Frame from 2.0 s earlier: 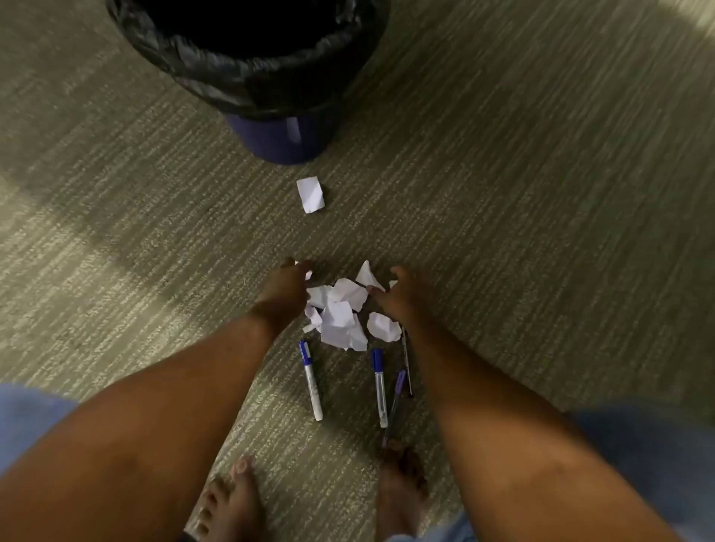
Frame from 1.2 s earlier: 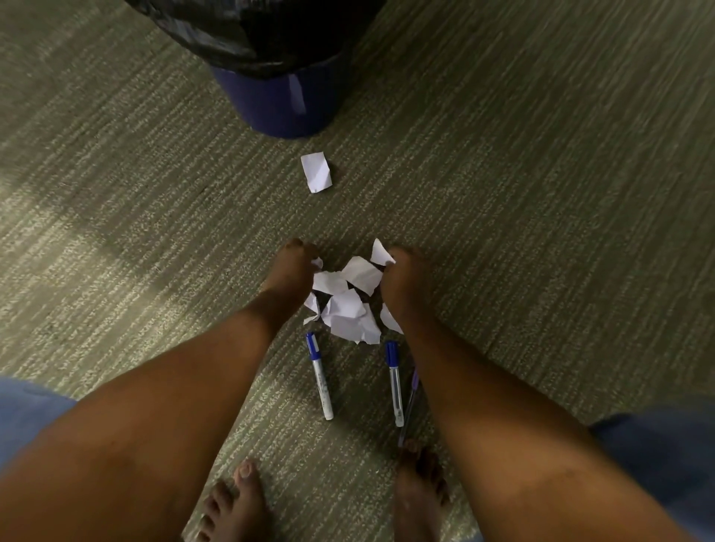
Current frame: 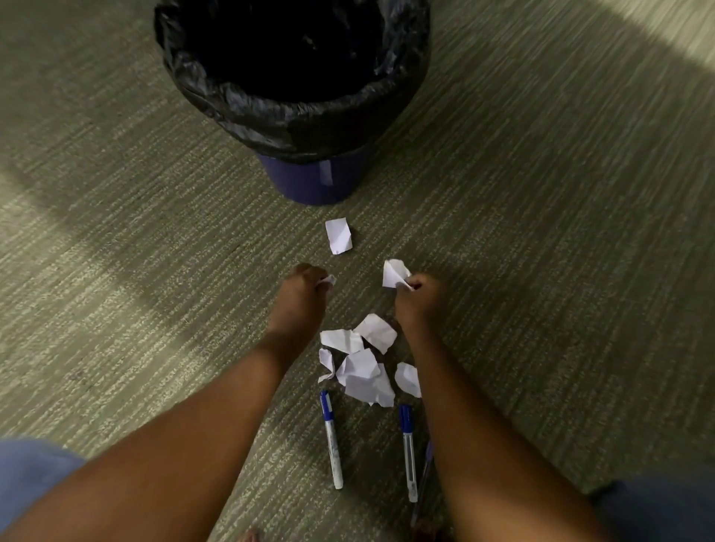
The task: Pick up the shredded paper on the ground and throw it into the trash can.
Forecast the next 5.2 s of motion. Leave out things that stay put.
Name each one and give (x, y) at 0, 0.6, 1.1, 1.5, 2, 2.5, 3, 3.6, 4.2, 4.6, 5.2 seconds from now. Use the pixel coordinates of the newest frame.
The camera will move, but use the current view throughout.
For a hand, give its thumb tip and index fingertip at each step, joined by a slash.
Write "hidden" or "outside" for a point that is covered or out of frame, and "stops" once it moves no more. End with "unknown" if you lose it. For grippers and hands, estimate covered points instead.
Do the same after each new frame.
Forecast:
small white paper scrap: (327, 280) (324, 4) hidden hidden hidden hidden hidden hidden hidden hidden hidden
white paper scrap: (397, 275) outside hidden hidden hidden hidden hidden hidden hidden hidden hidden
oblong white paper scrap: (341, 340) (341, 340) (341, 340) (341, 340) (341, 340) (344, 347) (341, 347) (337, 330) (347, 122) outside hidden
bunch of white paper scraps: (362, 364) (362, 364) (362, 364) (362, 364) (362, 364) (361, 360) (356, 357) (357, 350) (426, 174) (345, 8) hidden
left hand: (326, 280)/(329, 281) (322, 9)/(322, 6) (302, 24)/(305, 13) (351, 154)/(348, 150) (337, 371)/(349, 319) (338, 353)/(346, 336) (331, 359)/(344, 331) (327, 336)/(329, 328) (331, 154)/(333, 161) (300, 16)/(292, 13) (352, 143)/(336, 149)
right hand: (402, 288)/(403, 283) (385, 9)/(396, 2) (350, 16)/outside (436, 163)/(446, 143) (357, 386)/(370, 314) (359, 378)/(366, 334) (335, 376)/(368, 324) (366, 355)/(365, 347) (414, 180)/(423, 159) (337, 13)/outside (432, 156)/(450, 134)

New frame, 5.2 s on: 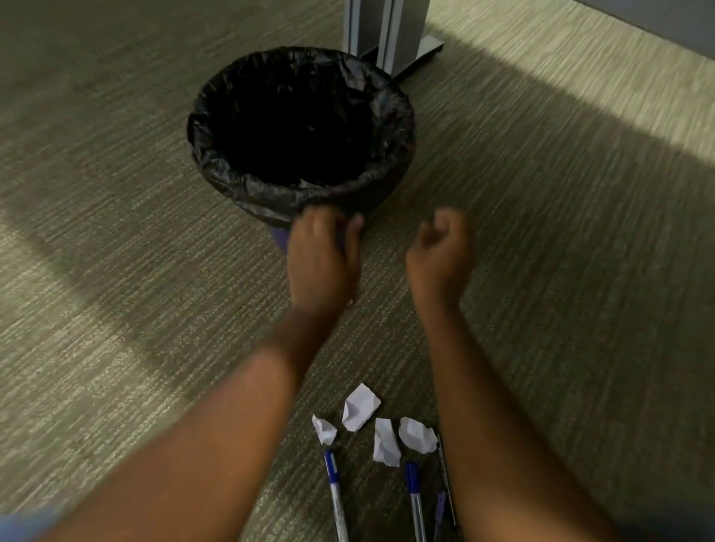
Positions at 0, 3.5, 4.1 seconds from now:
handful of crumpled paper scraps: (387, 439) (394, 380) (375, 94)
rectangular white paper scrap: hidden (372, 294) (313, 55)
left hand: (354, 220)/(340, 223) (354, 289)/(360, 287) (306, 84)/(296, 84)
right hand: (423, 226)/(437, 207) (389, 378)/(394, 369) (366, 104)/(386, 91)

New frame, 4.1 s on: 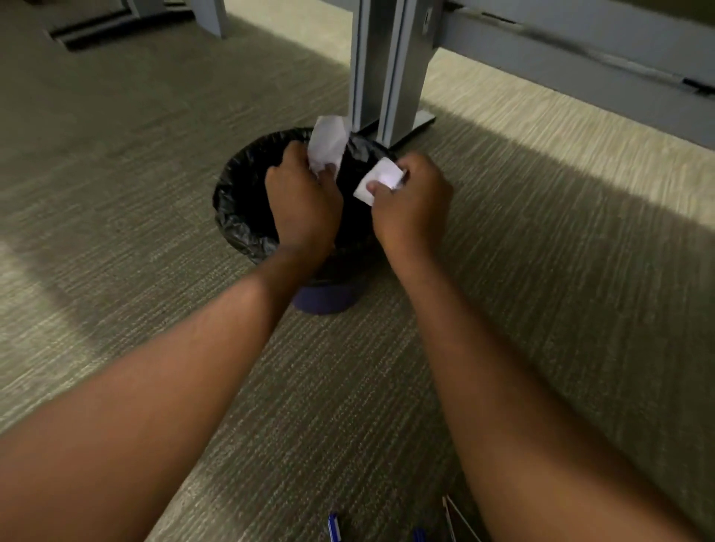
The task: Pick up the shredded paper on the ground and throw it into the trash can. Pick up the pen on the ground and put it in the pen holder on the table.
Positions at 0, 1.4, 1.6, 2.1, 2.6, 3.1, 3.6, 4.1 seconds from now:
white marker with blue cap: (334, 529) (334, 529) (334, 529) outside outside outside outside outside
white marker with blue cap: (419, 535) (419, 535) (419, 535) (419, 535) (419, 535) outside outside outside
black pencil: (449, 520) (449, 520) (449, 520) (449, 520) (447, 530) (446, 531) outside (473, 537)
long gray pencil: (465, 520) (465, 520) (465, 520) (465, 520) outside outside outside outside
left hand: (321, 166)/(312, 165) (383, 390)/(385, 403) (376, 473)/(363, 470) outside outside outside outside outside
right hand: (372, 182)/(388, 172) (442, 371)/(461, 369) (425, 443)/(454, 436) (456, 532)/(489, 521) outside outside outside outside

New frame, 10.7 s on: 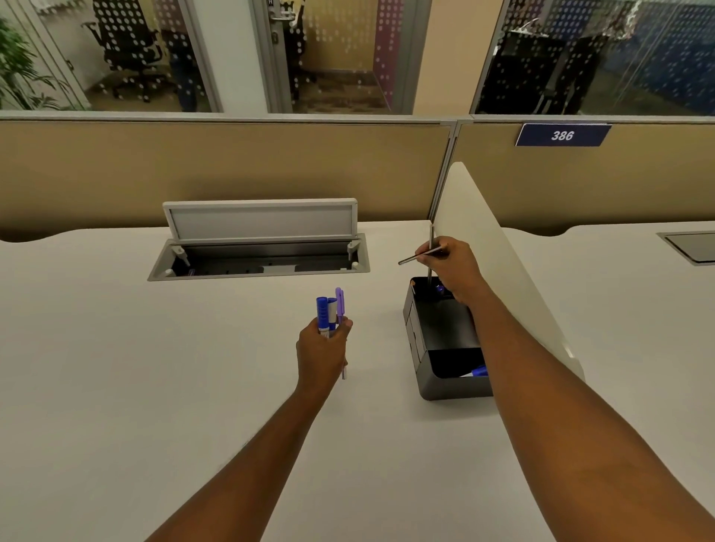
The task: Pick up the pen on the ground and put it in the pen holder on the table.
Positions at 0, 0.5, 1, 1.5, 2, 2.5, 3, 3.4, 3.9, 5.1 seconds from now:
white marker with blue cap: (323, 320) (321, 324) (326, 325) (330, 328) (324, 328) (323, 326) (324, 323) (337, 321) (337, 320) (347, 323)
white marker with blue cap: (333, 316) (331, 320) (335, 322) (339, 324) (333, 323) (333, 322) (334, 319) (347, 318) (347, 315) (356, 320)
purple pen: (342, 329) (340, 332) (344, 334) (348, 336) (342, 335) (342, 334) (347, 330) (360, 327) (402, 295) (444, 281)
black pencil: (422, 255) (417, 268) (411, 250) (455, 223) (430, 262) (419, 281) (418, 277) hidden hidden (418, 278)
long gray pencil: (430, 258) (422, 261) (413, 264) stops
left hand: (345, 317)/(336, 318) (344, 322)/(334, 322) (347, 323)/(337, 321) (350, 325)/(341, 324) (345, 326)/(336, 325) (345, 325)/(336, 325) (351, 322)/(337, 318) (365, 319)/(350, 318) (363, 315)/(353, 313) (370, 324)/(363, 327)
right hand: (418, 257)/(418, 254) (412, 269)/(414, 267) (410, 244)/(414, 243) (449, 217)/(458, 211) (425, 264)/(432, 258) (418, 279)/(427, 275) (422, 263)/(429, 261) (374, 283)/(381, 282) (407, 274)/(409, 273) (447, 281)/(449, 277)

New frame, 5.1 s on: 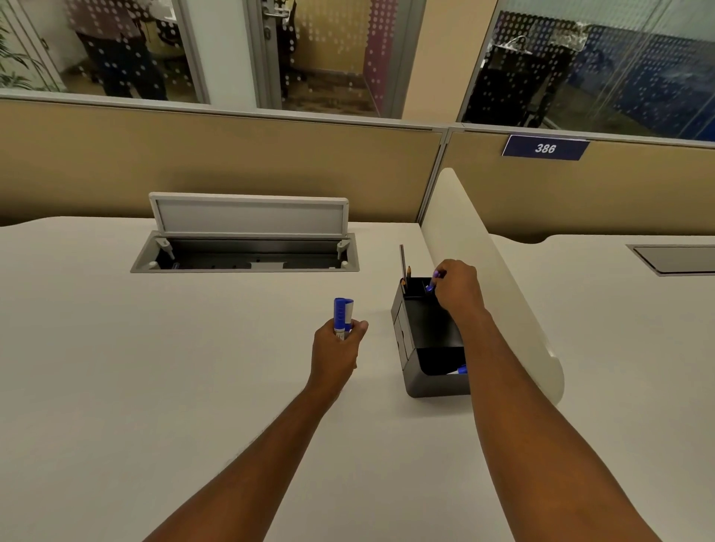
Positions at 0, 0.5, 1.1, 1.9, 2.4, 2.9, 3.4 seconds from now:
white marker with blue cap: (340, 320) (351, 317) (398, 318) (474, 357) (459, 357) (460, 366) (460, 376)
white marker with blue cap: (349, 316) (360, 311) (400, 318) (479, 359) (462, 358) (466, 364) (470, 371)
left hand: (362, 321)/(354, 323) (376, 322)/(367, 318) (391, 339)/(387, 327) (394, 347)/(376, 331) (354, 356)/(346, 349) (323, 364)/(317, 360) (271, 361)/(269, 354)
right hand: (436, 282)/(437, 278) (393, 271)/(405, 260) (385, 317)/(381, 315) (498, 333)/(495, 328) (451, 355)/(457, 351) (448, 355)/(470, 342) (376, 340)/(380, 343)

